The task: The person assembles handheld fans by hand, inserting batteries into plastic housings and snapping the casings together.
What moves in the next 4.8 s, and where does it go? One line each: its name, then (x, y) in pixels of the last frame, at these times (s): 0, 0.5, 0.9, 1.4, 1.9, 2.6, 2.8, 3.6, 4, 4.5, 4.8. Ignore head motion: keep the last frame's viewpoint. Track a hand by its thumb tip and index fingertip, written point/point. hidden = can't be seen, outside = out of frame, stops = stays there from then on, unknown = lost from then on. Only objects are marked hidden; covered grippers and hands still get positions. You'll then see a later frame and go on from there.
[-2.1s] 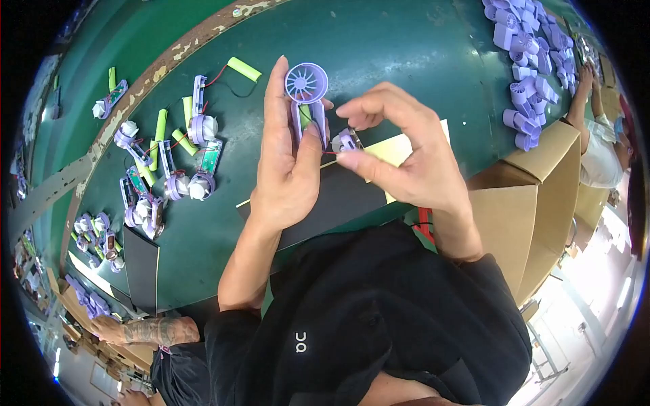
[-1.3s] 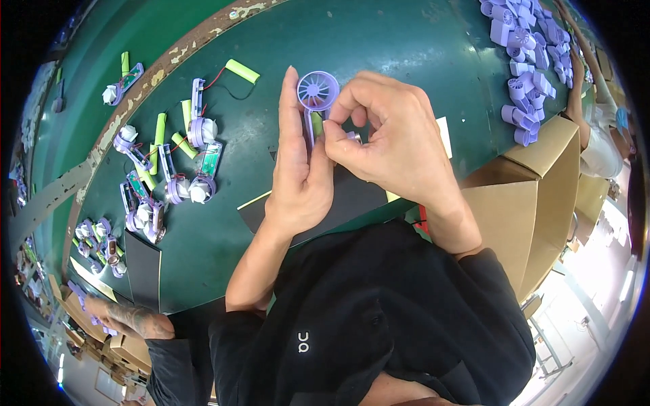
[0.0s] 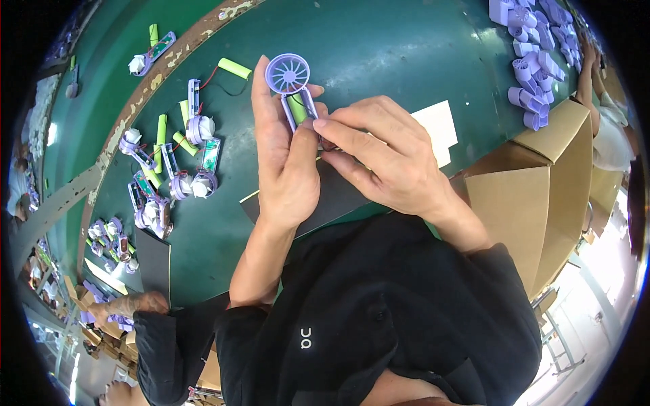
purple fan housing with grille: (294, 93) (293, 91) (295, 90) (299, 93) (295, 98) (309, 96) (312, 97) (309, 101) (306, 96) (302, 91) (287, 87)
purple fan motor assembly with battery: (327, 142) (341, 129) (343, 131) (338, 138) (334, 142) (346, 139) (350, 144) (351, 147) (353, 146) (346, 142) (337, 145)
small black foam pad: hidden hidden hidden hidden hidden (411, 148) (334, 128) (324, 124) (322, 114) (317, 114) (313, 115)
left hand: (309, 124)/(269, 60) (300, 129)/(267, 64) (304, 121)/(271, 64) (312, 117)/(279, 58) (310, 118)/(268, 64) (318, 119)/(273, 61) (319, 126)/(274, 62) (327, 148)/(281, 65) (327, 133)/(275, 72) (317, 121)/(271, 69) (305, 111)/(264, 61)
right hand: (331, 156)/(321, 123) (339, 141)/(330, 123) (338, 147)/(328, 135) (404, 115)/(401, 97) (386, 184)/(381, 165) (421, 154)/(426, 143) (352, 126)/(353, 119) (348, 112)/(346, 108) (348, 107)/(343, 109) (323, 106)/(320, 103) (310, 100)/(304, 93)

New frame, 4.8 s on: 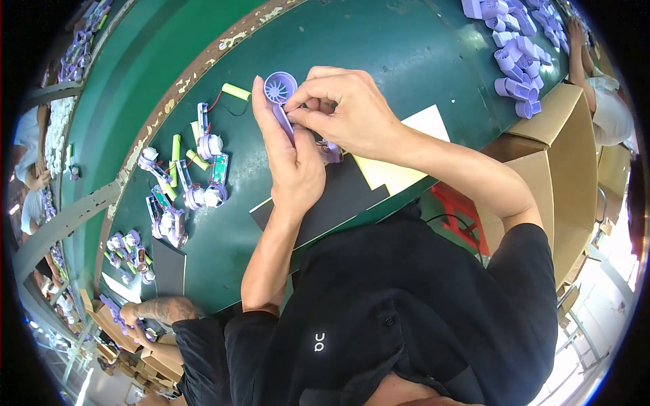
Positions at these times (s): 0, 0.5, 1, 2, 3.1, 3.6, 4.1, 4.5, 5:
purple fan housing with grille: (281, 104) (292, 109) (302, 106) (309, 109) (303, 101) (302, 100) (301, 101) (320, 110) (318, 109)
purple fan motor assembly with battery: (330, 152) (330, 155) (338, 155) (342, 159) (336, 143) (343, 140) (360, 129) (360, 137) (348, 145)
small black foam pad: (303, 124) (298, 125) (313, 126) (312, 125) (308, 125) (310, 117) (308, 116) (320, 126) (321, 128)
left hand: (299, 123)/(260, 83) (304, 149)/(262, 79) (320, 141)/(271, 87) (316, 138)/(289, 84) (318, 143)/(285, 73) (303, 151)/(265, 76) (294, 128)/(267, 79) (316, 138)/(291, 80) (319, 145)/(287, 78)
right hand: (301, 113)/(296, 107) (344, 81)/(315, 41) (332, 117)/(327, 111) (334, 127)/(323, 65) (306, 114)/(295, 81) (351, 150)/(323, 137) (364, 102)/(362, 87) (361, 115)/(363, 82) (356, 110)/(348, 134)

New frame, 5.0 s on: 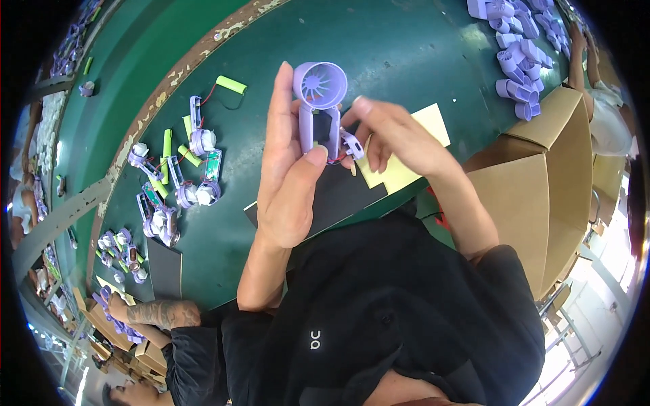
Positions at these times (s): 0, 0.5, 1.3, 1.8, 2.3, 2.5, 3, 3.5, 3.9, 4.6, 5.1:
purple fan housing with grille: (320, 107) (314, 110) (317, 117) (315, 112) (313, 117) (317, 118) (325, 117) (361, 130) (370, 122) (368, 114) (345, 122)
purple fan motor assembly with battery: (350, 145) (353, 127) (361, 110) (353, 111) (351, 122) (348, 118) (351, 115) (381, 140) (388, 132) (381, 130) (318, 112)
left hand: (321, 146)/(286, 73) (308, 142)/(277, 79) (324, 163)/(283, 91) (321, 165)/(283, 85) (320, 168)/(286, 84) (327, 171)/(297, 83) (339, 147)/(308, 82) (369, 163)/(355, 94) (386, 161)/(376, 97) (380, 151)/(352, 112) (301, 136)/(370, 127)
right hand: (357, 107)/(347, 131) (358, 111)/(356, 101) (371, 115)/(381, 67) (361, 124)/(375, 69) (359, 129)/(365, 82) (351, 125)/(360, 85) (355, 120)/(357, 80) (382, 60)/(347, 75) (399, 42)/(356, 92) (417, 30)/(374, 85) (330, 50)/(325, 94)

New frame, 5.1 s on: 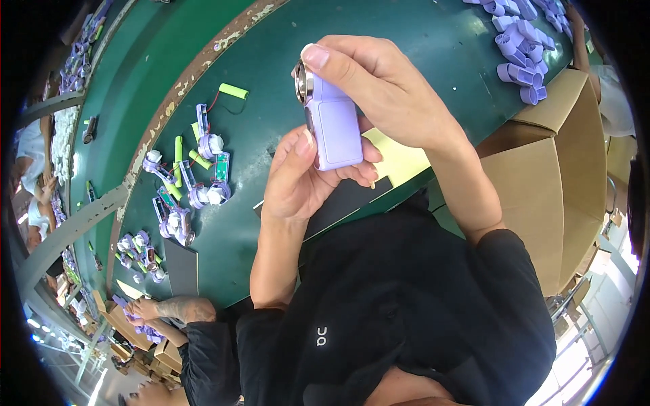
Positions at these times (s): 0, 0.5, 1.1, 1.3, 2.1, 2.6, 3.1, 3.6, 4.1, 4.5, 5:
purple fan housing with grille: (336, 117) (342, 101) (347, 104) (368, 93) outside outside outside stops
purple fan motor assembly with battery: (310, 110) (341, 99) (349, 116) (366, 105) outside outside outside stops
purple fan motor assembly with battery: (206, 134) (206, 134) (206, 134) (206, 134) (206, 134) (206, 134) (259, 88) (340, 82) (323, 63) (322, 49) (355, 59)
purple fan housing with grille: hidden hidden hidden hidden hidden hidden hidden hidden (505, 47) (494, 46) (284, 117)
left hand: (292, 133)/(362, 120) (361, 143)/(351, 109) (363, 148)/(354, 122) (371, 138)/(360, 105) outside/(169, 9) (110, 65)/(118, 72) (161, 121)/(161, 115) (461, 46)/(456, 25) (499, 81)/(497, 67) (464, 77)/(465, 50) (292, 148)/(267, 133)
right hand: (306, 50)/(313, 92) (352, 21)/(312, 69) (363, 35)/(326, 81) (365, 35)/(334, 77) (349, 72)/(343, 84) (255, 125)/(237, 113) (274, 99)/(258, 83) (328, 88)/(335, 72) (316, 87)/(338, 77) (327, 83)/(338, 68) (356, 82)/(358, 45)

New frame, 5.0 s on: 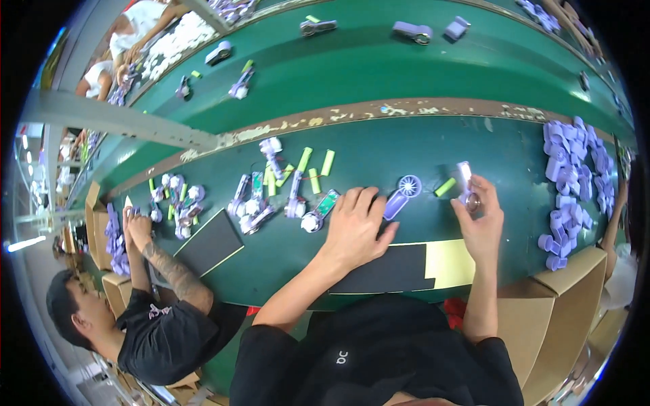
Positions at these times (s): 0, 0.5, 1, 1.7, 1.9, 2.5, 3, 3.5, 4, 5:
purple fan motor assembly with battery: (467, 188) (473, 193) (473, 193) (473, 193) (473, 193) (473, 193) (470, 182) (468, 201) (497, 198) (483, 220)
purple fan housing with grille: (402, 197) (406, 196) (406, 196) (406, 196) (406, 196) (406, 196) (406, 196) (391, 196) (411, 181) (442, 192)
purple fan motor assembly with battery: (318, 27) (318, 27) (348, 18) (333, 101) (308, 143) (299, 223) stops
purple fan motor assembly with battery: (242, 83) (242, 83) (263, 57) (216, 71) (229, 99) (232, 215) (243, 213) stops
left hand: (390, 221)/(382, 199) (351, 121)/(334, 103) (268, 67)/(254, 62) (221, 70)/(211, 75) (230, 79)/(226, 85) (237, 211)/(229, 206) (397, 207)/(390, 180) (403, 208)/(402, 181) (390, 171)/(420, 179) (427, 186)/(455, 180)
right hand: (457, 202)/(473, 178) (455, 151)/(466, 120) (365, 34)/(363, 11) (350, 104)/(358, 100) (327, 144)/(332, 141) (431, 236)/(432, 218) (471, 202)/(477, 183) (471, 211)/(469, 194) (494, 214)/(500, 193) (479, 233)/(492, 206)

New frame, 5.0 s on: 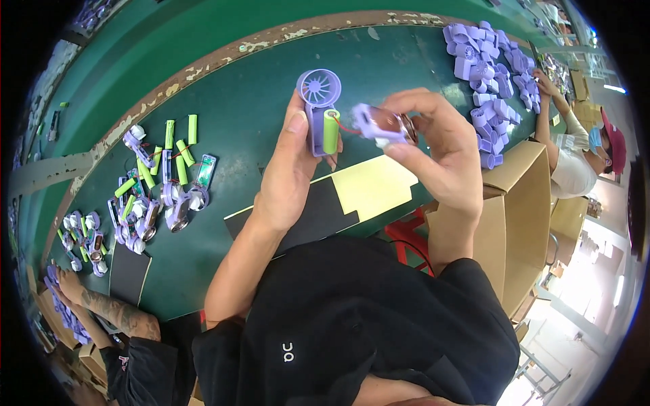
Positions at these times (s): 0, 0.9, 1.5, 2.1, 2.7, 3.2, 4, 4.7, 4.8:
purple fan motor assembly with battery: (384, 125) (400, 156) (400, 167) (381, 179) (366, 156) (366, 161) (368, 161) (354, 187) (355, 182)
purple fan housing with grille: (320, 110) (316, 128) (319, 124) (314, 123) (312, 125) (312, 125) (317, 130) (320, 138) (318, 139)
left hand: (296, 107)/(336, 93) (329, 160)/(312, 108) (309, 141)/(322, 110) (324, 144)/(328, 120) (322, 145)/(316, 119) (302, 143)/(313, 110) (306, 170)/(316, 115) (315, 177)/(313, 114) (313, 177)/(310, 115)
right hand: (385, 144)/(391, 107) (420, 125)/(384, 130) (420, 139)/(381, 139) (388, 165)/(365, 157) (375, 178)/(372, 139) (379, 176)/(373, 149) (376, 173)/(371, 152) (366, 186)/(355, 172) (365, 187)/(351, 171)

